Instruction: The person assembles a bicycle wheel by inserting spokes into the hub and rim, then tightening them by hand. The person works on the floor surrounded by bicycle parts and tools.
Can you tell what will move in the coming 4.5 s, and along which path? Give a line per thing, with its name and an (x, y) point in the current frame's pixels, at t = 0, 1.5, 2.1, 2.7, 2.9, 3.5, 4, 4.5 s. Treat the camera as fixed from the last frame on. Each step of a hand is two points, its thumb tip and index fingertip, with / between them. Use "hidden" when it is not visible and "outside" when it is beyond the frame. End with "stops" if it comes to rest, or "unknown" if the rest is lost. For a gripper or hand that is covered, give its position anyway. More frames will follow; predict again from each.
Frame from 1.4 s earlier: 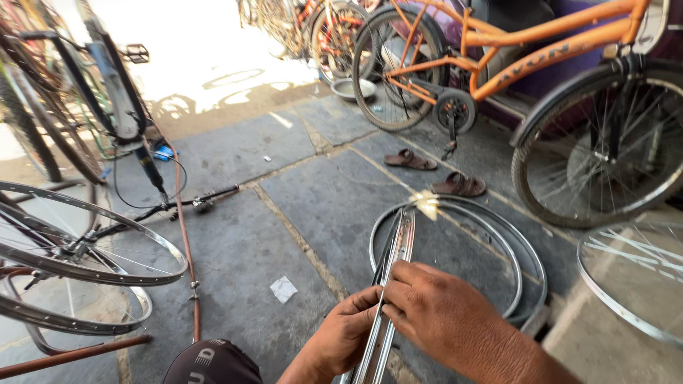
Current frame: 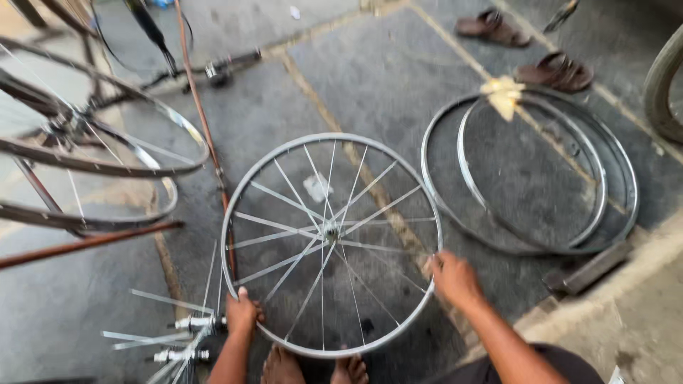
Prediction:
silver spoked bicycle wheel: (331, 241) (344, 230) (344, 261) (335, 265) (340, 249) (344, 263) (344, 246) (345, 251)
left hand: (244, 288)/(244, 290) (232, 286)/(241, 289) (239, 283)/(240, 294) (345, 276)/(315, 236) (356, 265)/(327, 221) (348, 273)/(346, 230) (352, 266)/(339, 220) (344, 272)/(343, 223)
right hand: (426, 270)/(433, 270) (462, 236)/(451, 249) (452, 265)/(443, 285) (353, 266)/(357, 228) (345, 264)/(342, 223) (350, 269)/(370, 240) (343, 263)/(348, 220) (338, 266)/(355, 227)

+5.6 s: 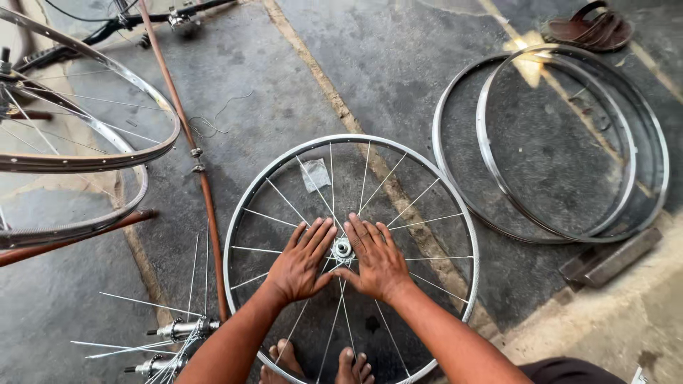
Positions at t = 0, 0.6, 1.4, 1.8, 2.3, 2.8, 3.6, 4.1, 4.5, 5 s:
silver spoked bicycle wheel: (346, 256) (351, 255) (342, 271) (336, 284) (367, 383) outside (265, 336) (279, 362) (261, 277) (273, 266)
bundle of loose metal spokes: (638, 378) (638, 378) (638, 378) (638, 378) (638, 378) (638, 378) (638, 378) (638, 378) (638, 378) outside
left hand: (339, 272)/(333, 226) (341, 277)/(339, 231) (367, 257)/(349, 242) (325, 254)/(331, 247) (298, 282)/(317, 269) (153, 306)/(199, 273) outside/(63, 324) (228, 337)/(224, 265) (328, 349)/(344, 343) (332, 351)/(348, 348)
right hand: (335, 273)/(349, 221) (338, 278)/(359, 228) (361, 310)/(373, 262) (466, 309)/(496, 284) outside outside (350, 253)/(332, 250) outside/(583, 381) outside outside

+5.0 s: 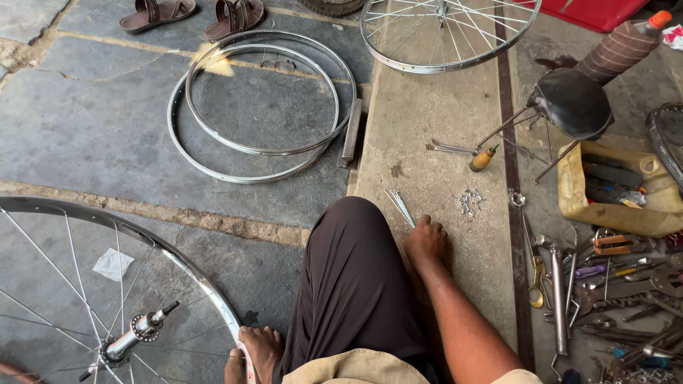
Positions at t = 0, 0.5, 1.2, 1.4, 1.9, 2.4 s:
bundle of loose metal spokes: (412, 224) (414, 225) (435, 202) (459, 181) (420, 226) (415, 226)
right hand: (421, 236)/(427, 226) (420, 237)/(425, 223) (433, 196)/(424, 197) (448, 191)/(438, 191) (424, 232)/(430, 230) (413, 234)/(425, 225)

